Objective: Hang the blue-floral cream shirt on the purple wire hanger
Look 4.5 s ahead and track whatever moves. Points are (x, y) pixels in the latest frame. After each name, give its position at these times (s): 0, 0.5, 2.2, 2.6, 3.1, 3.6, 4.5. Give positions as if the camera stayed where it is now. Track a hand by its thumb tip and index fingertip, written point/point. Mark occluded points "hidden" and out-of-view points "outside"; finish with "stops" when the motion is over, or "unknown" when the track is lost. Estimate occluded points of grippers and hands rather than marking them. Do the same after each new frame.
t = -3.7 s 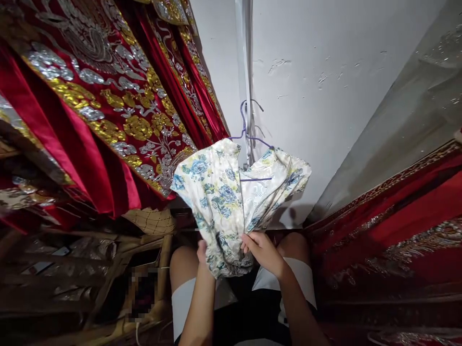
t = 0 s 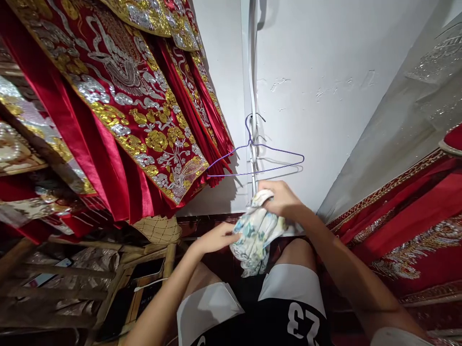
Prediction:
blue-floral cream shirt: (258, 234) (255, 211) (251, 207) (263, 184) (201, 257) (245, 213) (246, 205)
purple wire hanger: (253, 160) (253, 160) (253, 160) (242, 141) (194, 217) (260, 172) (264, 152)
left hand: (243, 232)/(239, 240) (213, 192)/(218, 192) (193, 162)/(205, 167) (210, 159)/(207, 152) (215, 161)/(231, 170) unknown
right hand: (261, 203)/(263, 198) (280, 172)/(286, 177) (306, 173)/(285, 175) (315, 142)/(289, 142) (257, 215)/(246, 178) (297, 193)/(300, 170) (257, 233)/(256, 237)

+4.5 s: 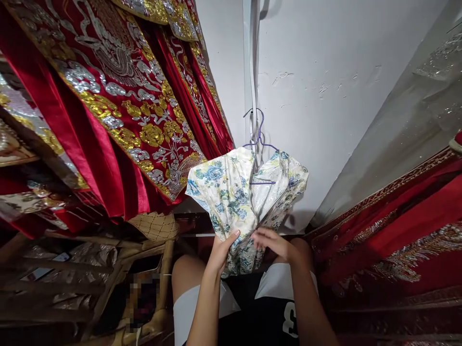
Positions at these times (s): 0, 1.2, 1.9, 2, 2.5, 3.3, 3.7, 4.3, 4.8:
blue-floral cream shirt: (244, 204) (260, 198) (260, 200) (260, 201) (262, 202) (254, 215) (261, 243) (266, 247) (251, 221)
left hand: (238, 229)/(232, 216) (255, 233)/(256, 233) (260, 232)/(260, 237) (256, 216)/(256, 221) (261, 162)/(260, 166) (211, 212)/(214, 214) (271, 232)/(271, 238) (251, 233)/(254, 236) (210, 214)/(214, 216)
right hand: (254, 232)/(254, 237) (255, 233)/(257, 244) (264, 166)/(260, 174) (268, 174)/(263, 181) (266, 172)/(264, 182) (266, 229)/(268, 241) (275, 213)/(257, 219) (261, 225)/(259, 227) (272, 179)/(262, 175)

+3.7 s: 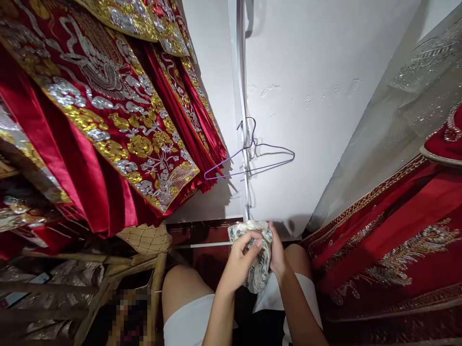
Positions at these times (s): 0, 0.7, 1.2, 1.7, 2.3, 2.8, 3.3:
blue-floral cream shirt: (255, 252) (260, 256) (246, 229) (244, 222) (256, 220) (252, 213) (249, 213)
left hand: (264, 240)/(265, 246) (244, 243)/(248, 245) (204, 223)/(208, 225) (204, 181)/(215, 171) (208, 179)/(217, 167) (203, 161)/(198, 161) (204, 174)/(203, 179)
right hand: (268, 220)/(251, 227) (254, 234)/(252, 236) (265, 185)/(256, 182) (267, 203)/(254, 196) (297, 175)/(297, 160) (296, 169)/(297, 175) (299, 171)/(285, 180)

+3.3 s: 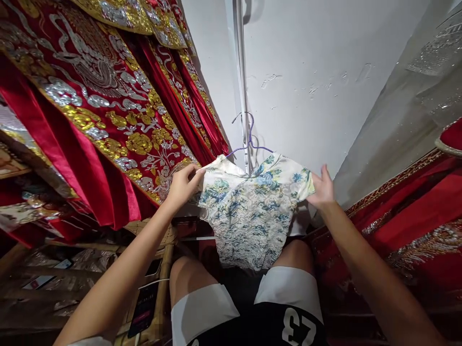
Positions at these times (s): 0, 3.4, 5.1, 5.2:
blue-floral cream shirt: (249, 210) (235, 205) (248, 199) (242, 195)
right hand: (301, 166)/(287, 176) (252, 231)/(257, 240) (246, 183)/(252, 193) (246, 194)/(252, 203)

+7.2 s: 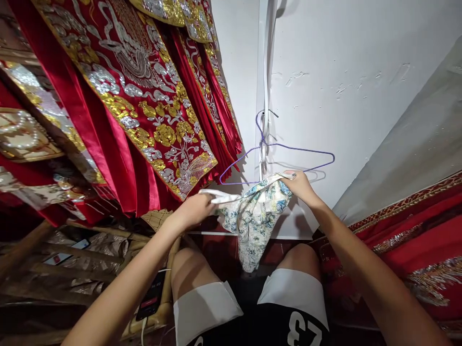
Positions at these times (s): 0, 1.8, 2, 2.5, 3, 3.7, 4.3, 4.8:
blue-floral cream shirt: (256, 215) (257, 210) (261, 201) (213, 256) (263, 204) (249, 203) (253, 201) (271, 196)
purple wire hanger: (269, 160) (269, 160) (257, 152) (209, 209) (294, 152) (269, 161) stops
left hand: (215, 205)/(213, 209) (201, 163)/(211, 167) (213, 162)/(215, 166) (210, 157)/(230, 184) (221, 194)/(233, 195) (239, 224)/(234, 216) (247, 231)/(233, 222) (266, 237)/(267, 237)
right hand: (279, 178)/(282, 183) (318, 173)/(302, 175) (331, 151)/(315, 152) (255, 227)/(251, 185) (309, 181)/(326, 147) (268, 226)/(265, 230) (267, 228)/(269, 242) (268, 213)/(266, 224)

